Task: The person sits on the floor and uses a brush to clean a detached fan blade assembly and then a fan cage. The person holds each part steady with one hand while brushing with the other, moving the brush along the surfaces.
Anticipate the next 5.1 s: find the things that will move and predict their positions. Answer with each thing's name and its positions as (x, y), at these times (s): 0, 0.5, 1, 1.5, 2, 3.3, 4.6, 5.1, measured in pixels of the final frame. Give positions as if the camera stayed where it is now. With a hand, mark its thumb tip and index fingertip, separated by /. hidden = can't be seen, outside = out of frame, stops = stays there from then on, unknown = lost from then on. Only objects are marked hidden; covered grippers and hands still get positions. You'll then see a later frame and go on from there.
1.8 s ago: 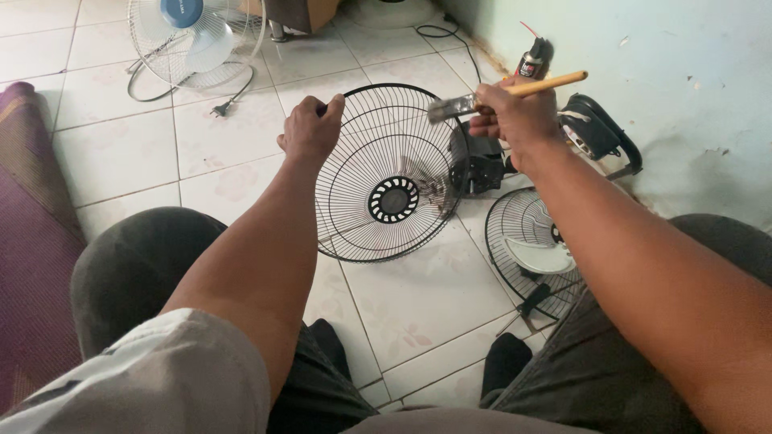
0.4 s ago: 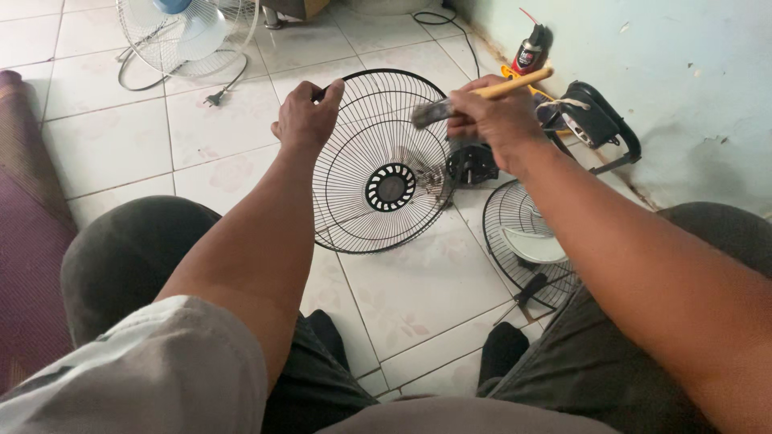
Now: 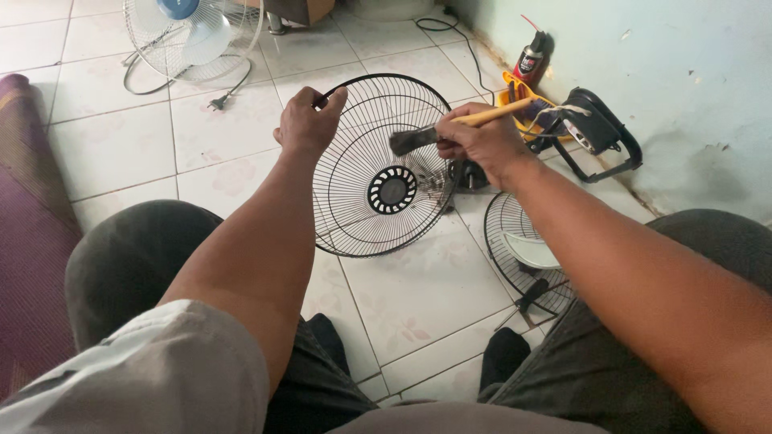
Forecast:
paintbrush with yellow wooden handle: (458, 124) (434, 144) (442, 129) (453, 130) (462, 137) (441, 139) (463, 132) (475, 103)
left hand: (341, 94)/(325, 109) (340, 97)/(323, 106) (334, 99)/(323, 104) (327, 100)/(320, 102) (332, 99)/(321, 102) (332, 99)/(322, 103) (329, 103)/(318, 107) (314, 98)/(326, 104)
right hand: (440, 126)/(443, 125) (416, 151)/(416, 147) (424, 138)/(425, 133) (435, 134)/(437, 133) (442, 141)/(446, 140) (424, 149)/(424, 147) (444, 134)/(448, 131) (459, 77)/(458, 94)

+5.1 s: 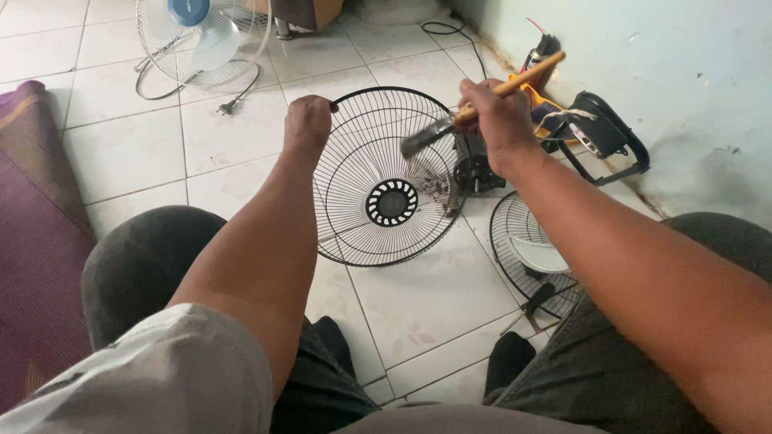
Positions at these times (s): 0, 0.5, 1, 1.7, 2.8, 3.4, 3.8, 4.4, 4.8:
black wire fan cage: (390, 177) (397, 176) (405, 176) (406, 174) (404, 171) (404, 171) (401, 168) (405, 169) (411, 169)
paintbrush with yellow wooden handle: (481, 105) (457, 120) (443, 91) (522, 67) (451, 91) (483, 92) (471, 110) (463, 129) (480, 127)
left hand: (321, 101)/(333, 107) (348, 96)/(334, 124) (350, 95)/(344, 123) (340, 98)/(339, 123) (335, 97)/(338, 118) (334, 98)/(337, 120) (333, 98)/(335, 121) (339, 101)/(339, 125) (346, 103)/(346, 126)
right hand: (465, 79)/(464, 96) (432, 104)/(443, 102) (425, 61)/(438, 91) (509, 35)/(508, 60) (427, 80)/(434, 87) (458, 81)/(464, 88) (450, 102)/(454, 106) (442, 127)/(448, 127) (454, 125)/(459, 125)

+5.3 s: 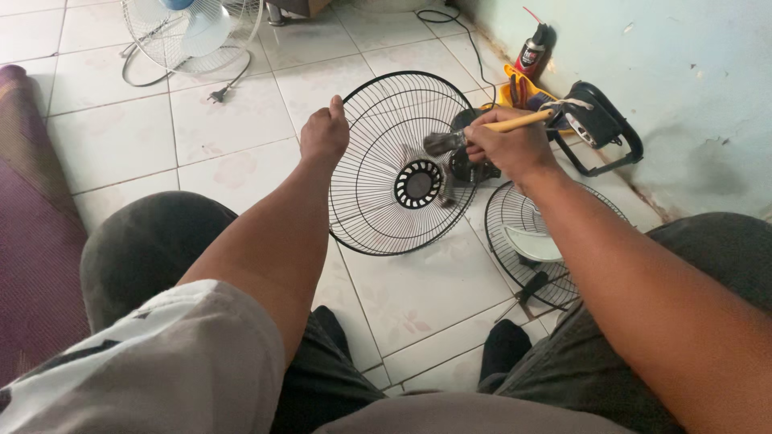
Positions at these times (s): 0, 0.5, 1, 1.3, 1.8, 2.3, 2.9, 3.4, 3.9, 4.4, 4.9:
black wire fan cage: (405, 164) (406, 181) (407, 184) (407, 183) (411, 182) (408, 193) stops
paintbrush with yellow wooden handle: (486, 130) (456, 141) (458, 147) (480, 153) (463, 137) (469, 132) (471, 124) (511, 118) (497, 118) (475, 92) (465, 99)
left hand: (336, 97)/(338, 122) (339, 100)/(339, 129) (343, 102)/(340, 130) (339, 101)/(338, 129) (347, 100)/(346, 131) (350, 118)/(343, 130) (348, 120)/(360, 124) (359, 108)/(346, 128) stops
right hand: (469, 128)/(469, 129) (433, 140)/(433, 146) (438, 147)/(436, 150) (460, 148)/(462, 151) (443, 132)/(443, 135) (450, 128)/(449, 130) (451, 119)/(452, 120) (488, 105)/(491, 112) (479, 104)/(482, 110) (456, 82)/(464, 87) (445, 90)/(449, 96)

